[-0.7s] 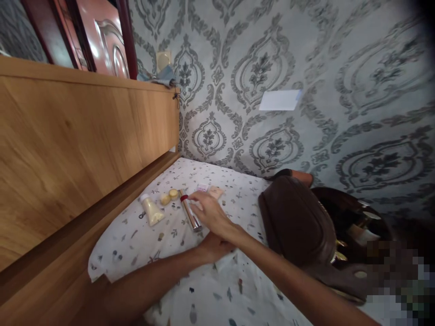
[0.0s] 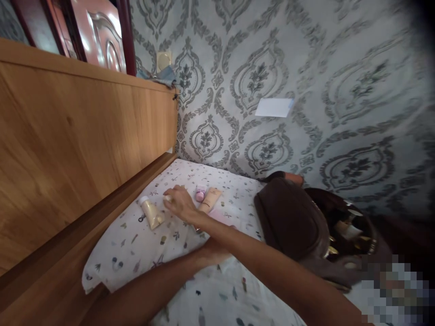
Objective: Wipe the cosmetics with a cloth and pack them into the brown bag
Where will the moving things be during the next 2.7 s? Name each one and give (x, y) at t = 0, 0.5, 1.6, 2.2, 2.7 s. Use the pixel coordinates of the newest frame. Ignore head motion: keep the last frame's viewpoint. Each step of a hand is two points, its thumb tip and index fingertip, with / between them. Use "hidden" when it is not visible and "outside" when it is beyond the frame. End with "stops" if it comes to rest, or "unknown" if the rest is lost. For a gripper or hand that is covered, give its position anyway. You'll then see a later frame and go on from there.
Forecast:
small round yellow jar: (210, 213) (251, 233) (246, 251) stops
light grey cloth: hidden (223, 238) (242, 259) (245, 257) (244, 253)
right hand: (165, 201)/(163, 197) (272, 234)/(266, 231) (260, 263)/(258, 245) (265, 262)/(262, 254) (274, 254)/(256, 255)

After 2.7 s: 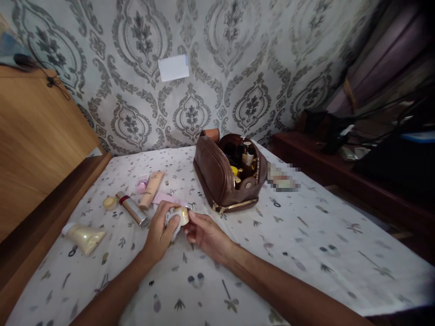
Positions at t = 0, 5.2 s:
small round yellow jar: (182, 216) (220, 146)
light grey cloth: (174, 224) (185, 218)
left hand: (178, 214)/(182, 210) (187, 208)/(191, 212)
right hand: (189, 212)/(183, 219) (220, 130)/(220, 135)

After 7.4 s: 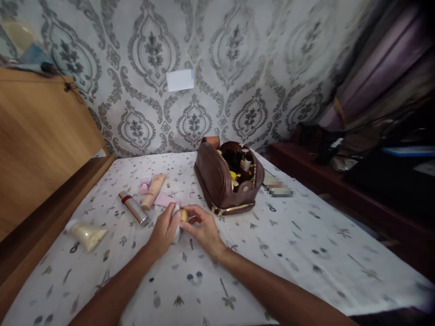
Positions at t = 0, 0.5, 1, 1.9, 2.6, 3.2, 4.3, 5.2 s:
light grey cloth: (176, 224) (172, 232) (174, 224) (172, 235) (171, 236) (175, 233) (172, 226) (175, 236)
left hand: (179, 210)/(180, 213) (175, 209)/(175, 214) (172, 214)/(172, 208) (174, 203)/(179, 212) (172, 206)/(176, 207) (178, 207)/(179, 206) (169, 201)/(178, 203) (175, 208)/(175, 208)
right hand: (178, 222)/(180, 210) (176, 228)/(183, 203) (184, 226)/(183, 211) (177, 223)/(177, 205) (179, 224)/(180, 206) (179, 226)/(180, 205) (181, 220)/(180, 207) (184, 229)/(182, 213)

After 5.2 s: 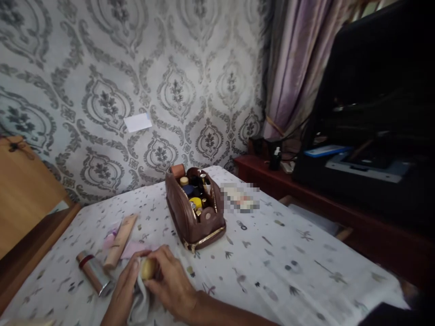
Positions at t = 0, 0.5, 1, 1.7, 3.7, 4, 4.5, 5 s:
small round yellow jar: (148, 269) (150, 265) (156, 252) (159, 243) (188, 182) stops
light grey cloth: (140, 297) (140, 279) (151, 272) hidden (171, 279) (166, 281) (143, 276) (58, 298)
left hand: (137, 259)/(143, 255) (137, 252)/(136, 256) (146, 240)/(153, 245) unknown
right hand: (149, 285)/(145, 264) (146, 282)/(146, 257) (155, 267)/(152, 245) (158, 255)/(157, 232) unknown

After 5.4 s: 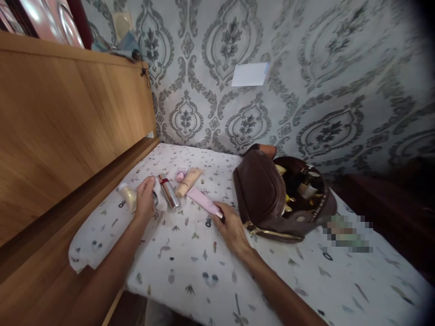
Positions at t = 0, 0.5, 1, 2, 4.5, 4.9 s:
pink tube with silver cap: (203, 201) (206, 205) (211, 205) (210, 220) (212, 209) (209, 211)
light grey cloth: (158, 198) (169, 200) (198, 210) (197, 216) (205, 211) (201, 216)
left hand: (155, 176)/(159, 182) (169, 186)/(170, 187) (201, 208)/(205, 201) (203, 202)/(202, 212) (206, 190)/(206, 190) (203, 190)/(208, 199)
right hand: (213, 214)/(211, 204) (214, 215)/(213, 205) (223, 210)/(223, 207) (226, 232)/(225, 221) (222, 229)/(210, 222) (220, 231)/(207, 226)

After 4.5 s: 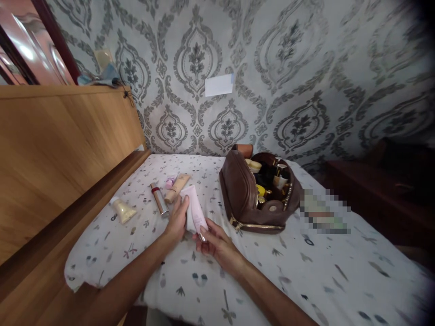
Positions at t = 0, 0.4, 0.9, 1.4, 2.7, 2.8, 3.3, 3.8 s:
pink tube with silver cap: (196, 210) (193, 213) (198, 205) (203, 203) (202, 197) (201, 200) (195, 208) (198, 214)
light grey cloth: (188, 213) (184, 218) (191, 222) (197, 226) (199, 223) (195, 221) (186, 211) (187, 211)
left hand: (186, 192)/(189, 193) (183, 193)/(192, 201) (195, 200)/(203, 211) (200, 207)/(203, 212) (203, 212)/(204, 207) (199, 207)/(199, 205) (185, 194)/(185, 196) (182, 190)/(190, 196)
right hand: (199, 226)/(192, 222) (197, 228)/(189, 226) (201, 222)/(194, 219) (200, 222)/(200, 216) (204, 220)/(204, 217) (202, 224)/(204, 220) (198, 231)/(201, 226) (203, 235)/(202, 223)

